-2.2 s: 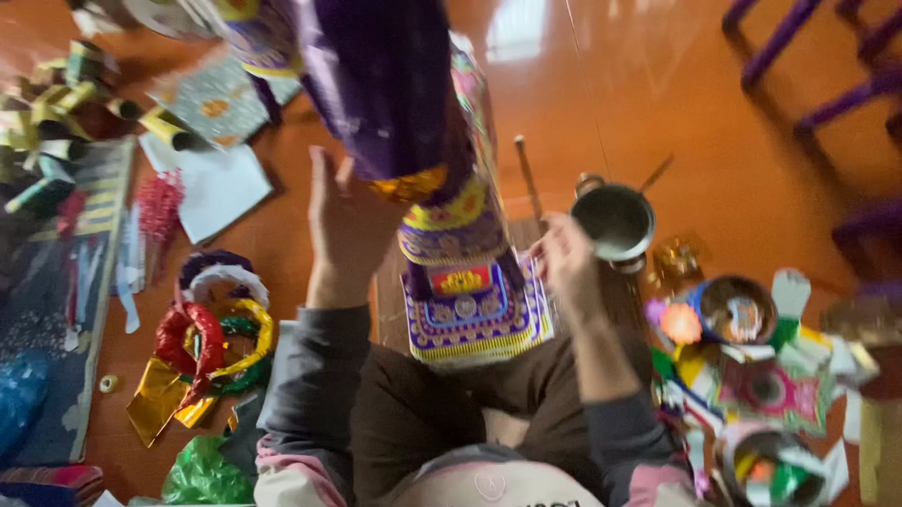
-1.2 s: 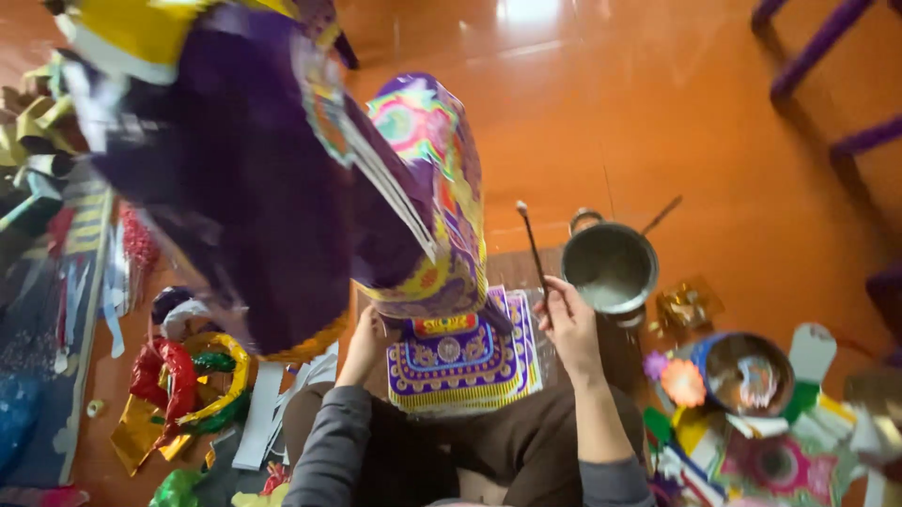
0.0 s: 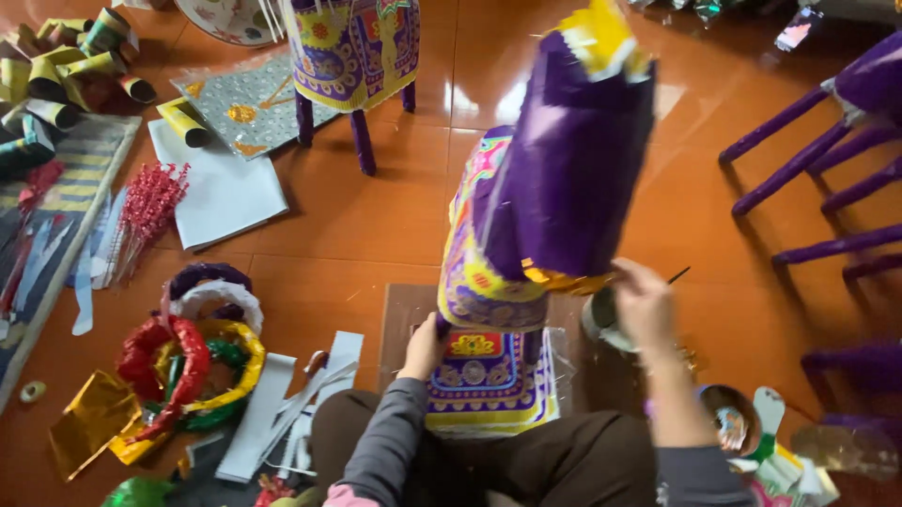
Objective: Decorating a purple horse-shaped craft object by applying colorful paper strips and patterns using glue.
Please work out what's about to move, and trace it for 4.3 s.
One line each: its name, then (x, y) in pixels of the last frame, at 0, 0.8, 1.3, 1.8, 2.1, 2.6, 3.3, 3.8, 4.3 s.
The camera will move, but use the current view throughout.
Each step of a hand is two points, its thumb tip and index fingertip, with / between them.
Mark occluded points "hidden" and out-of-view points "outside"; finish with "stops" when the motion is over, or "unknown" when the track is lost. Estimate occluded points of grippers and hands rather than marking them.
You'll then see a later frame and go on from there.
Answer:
purple paper horse with gold muzzle and yellow crest: (521, 225) (546, 217) (541, 223) (522, 233) (485, 248) stops
thin dark glue brush: (561, 191) (550, 62) (572, 52) (612, 295) (622, 355) (614, 347) stops
left hand: (449, 336)/(441, 320) (444, 344)/(437, 332) (440, 345)/(436, 332) (437, 352)/(434, 323) (412, 365)/(402, 344) (404, 388)/(403, 379) (264, 422)/(259, 412) (241, 458)/(242, 449) (303, 372)/(294, 373)
right hand: (617, 278)/(611, 262) (465, 159)/(475, 169) (460, 146)/(465, 142) (863, 288)/(835, 302) (650, 385)/(649, 371) (663, 441)/(667, 428) (612, 403)/(618, 393) (603, 397)/(601, 398) (590, 404)/(592, 403)

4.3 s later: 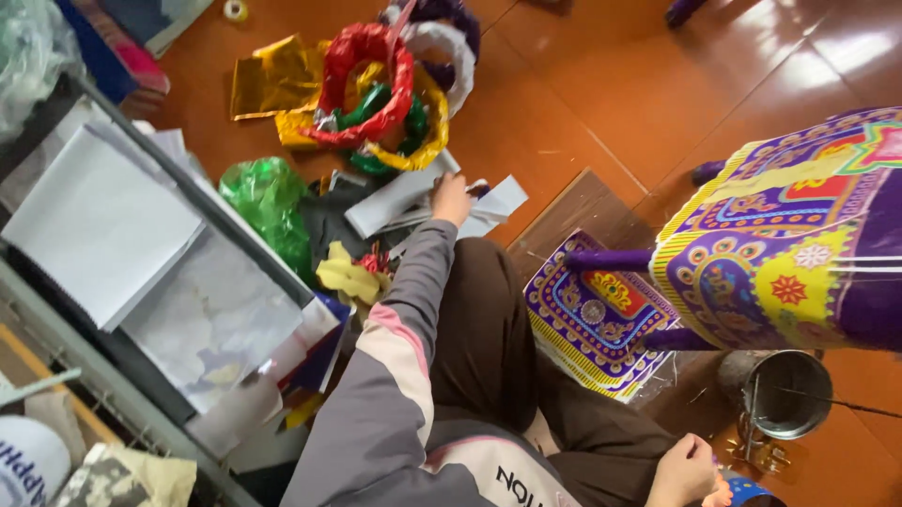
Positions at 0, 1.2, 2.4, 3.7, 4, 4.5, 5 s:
long blue scalloped paper strip with white back: hidden (514, 189) (518, 184) (622, 323) (594, 330) (688, 389) (714, 414)
bunch of narrow white and blue paper strips: hidden (500, 194) (474, 158) (505, 108) (515, 113) stops
white fringed paper tassel: (416, 215) hidden hidden (478, 217) stops
left hand: (471, 192)/(462, 186) (513, 170)/(516, 161) (495, 155)/(454, 127) (483, 142)/(477, 124) (528, 184)/(519, 164) (661, 357)/(652, 350) (638, 359)/(632, 350)
right hand: (695, 436)/(694, 435) (610, 344)/(611, 335) (503, 189)/(500, 182) (608, 344)/(606, 339) (598, 345)/(591, 338) (708, 422)/(699, 415) (793, 469)/(790, 469)

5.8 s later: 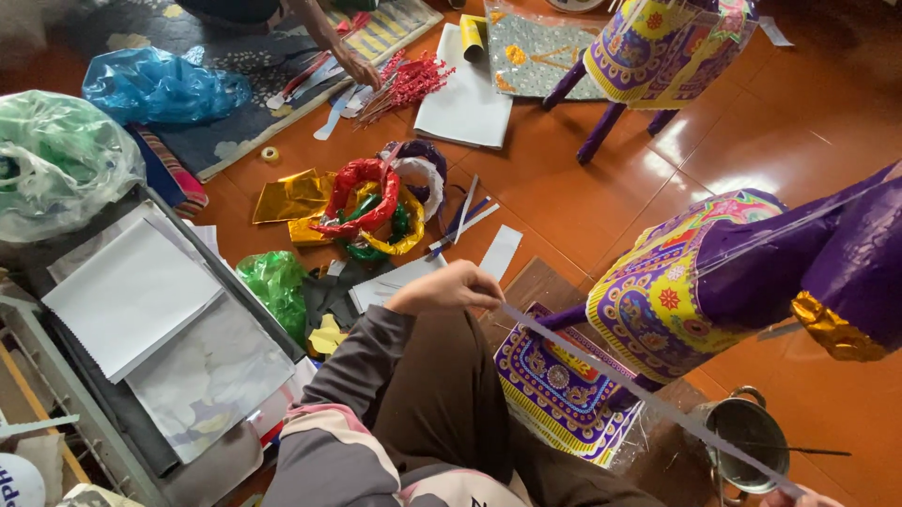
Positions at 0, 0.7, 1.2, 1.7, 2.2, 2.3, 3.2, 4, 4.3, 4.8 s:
long blue scalloped paper strip with white back: (641, 394) (683, 354) (867, 348) (827, 321) (725, 285) (719, 282) (739, 304) (763, 312) (752, 302) (715, 277)
left hand: (499, 300)/(506, 302) (493, 268)/(520, 233) (608, 157)/(613, 164) (611, 163)/(613, 161) (710, 189)/(703, 188) (722, 195)/(717, 194) (746, 199)/(738, 203) (755, 219)/(745, 215) (754, 215)/(749, 206) (701, 216)/(721, 205)
right hand: (790, 472)/(766, 487) outside/(898, 497) outside outside (873, 298)/(877, 299) (842, 274)/(842, 274) (816, 272)/(820, 277) (824, 254)/(806, 250) (805, 281)/(781, 273) (871, 321)/(836, 283)

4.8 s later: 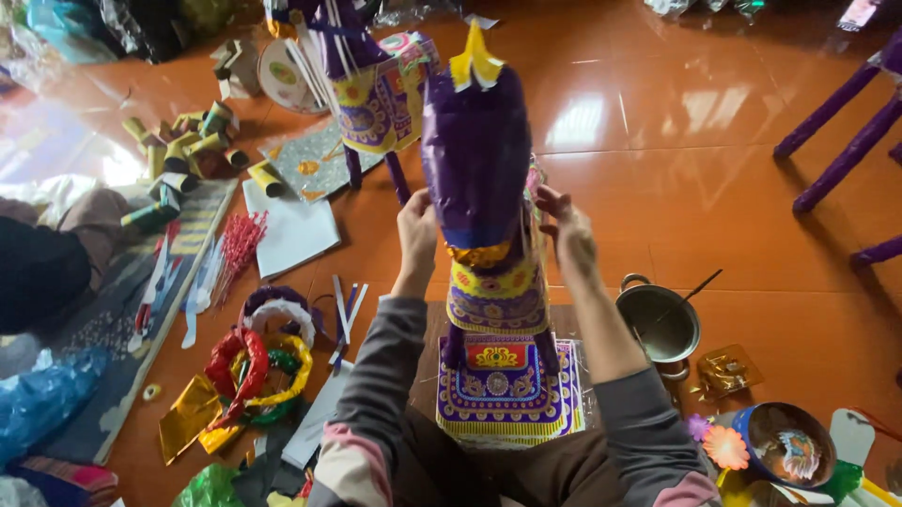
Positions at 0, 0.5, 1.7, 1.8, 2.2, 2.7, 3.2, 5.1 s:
long blue scalloped paper strip with white back: (478, 237) (475, 233) (474, 241) (474, 238) (489, 234) (492, 227) (496, 210) (496, 210)
left hand: (437, 205)/(442, 189) (450, 222)/(468, 205) (478, 210)/(501, 203) (473, 208)/(496, 202) (449, 194)/(475, 183) (439, 190)/(464, 175) (419, 231)/(413, 195) (331, 326)/(331, 315)
right hand: (568, 195)/(542, 184) (554, 198)/(526, 172) (543, 183)/(544, 159) (536, 180)/(535, 161) (524, 180)/(526, 180) (529, 192)/(542, 166) (536, 227)/(557, 197) unknown

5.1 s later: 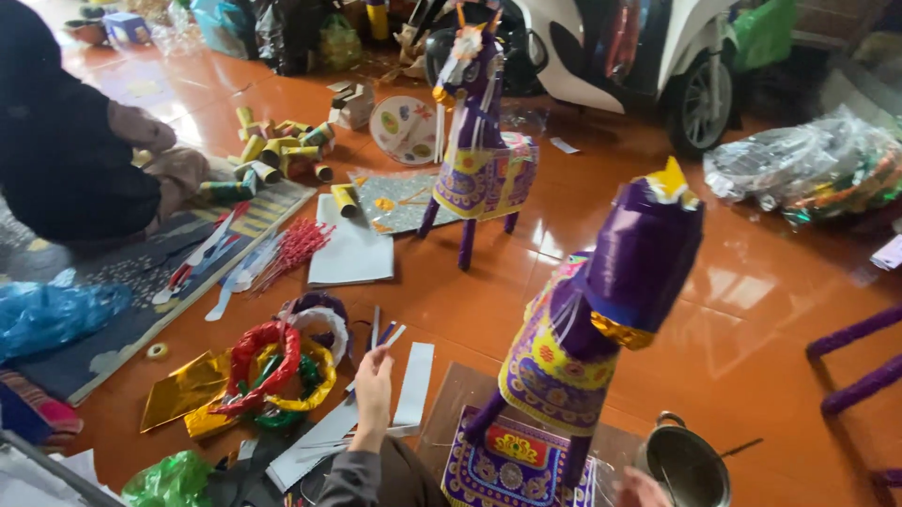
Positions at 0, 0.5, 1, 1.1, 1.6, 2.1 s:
left hand: (391, 358)/(393, 347) (421, 400)/(427, 399) (407, 387)/(404, 385) (399, 387)/(400, 389) (389, 393)/(375, 408) (395, 440)/(397, 437)

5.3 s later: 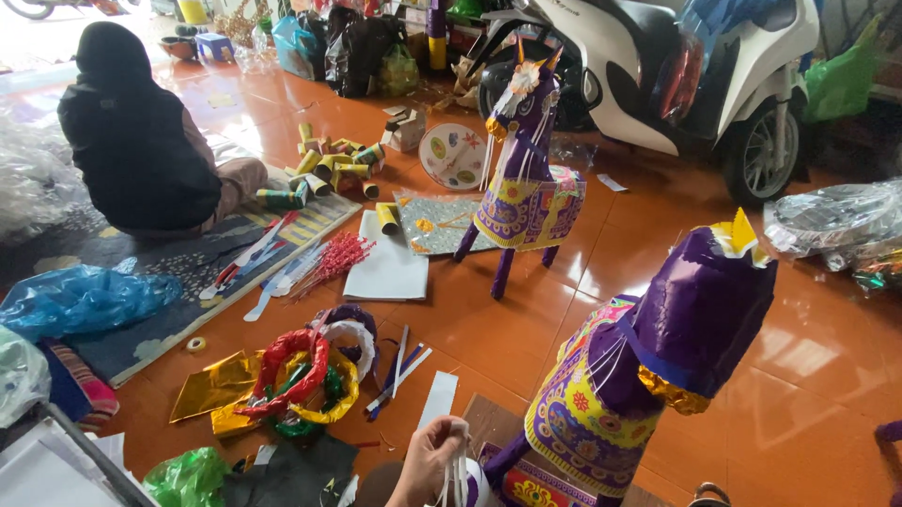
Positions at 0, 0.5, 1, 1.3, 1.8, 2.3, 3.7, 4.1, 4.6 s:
white fringed paper tassel: (455, 476) (466, 479) (506, 473) (510, 447) (509, 475) (521, 471) outside outside outside
white fringed paper tassel: hidden hidden hidden hidden (483, 494) outside outside outside outside
wide purple paper strip with white back: (476, 486) hidden hidden hidden hidden (436, 467) stops
left hand: (463, 432)/(468, 431) (482, 448)/(485, 445) (521, 460)/(520, 462) (532, 427)/(532, 424) (550, 442)/(551, 424) (547, 451)/(550, 431) (525, 487)/(526, 491) (541, 489)/(542, 490) outside/(615, 496)

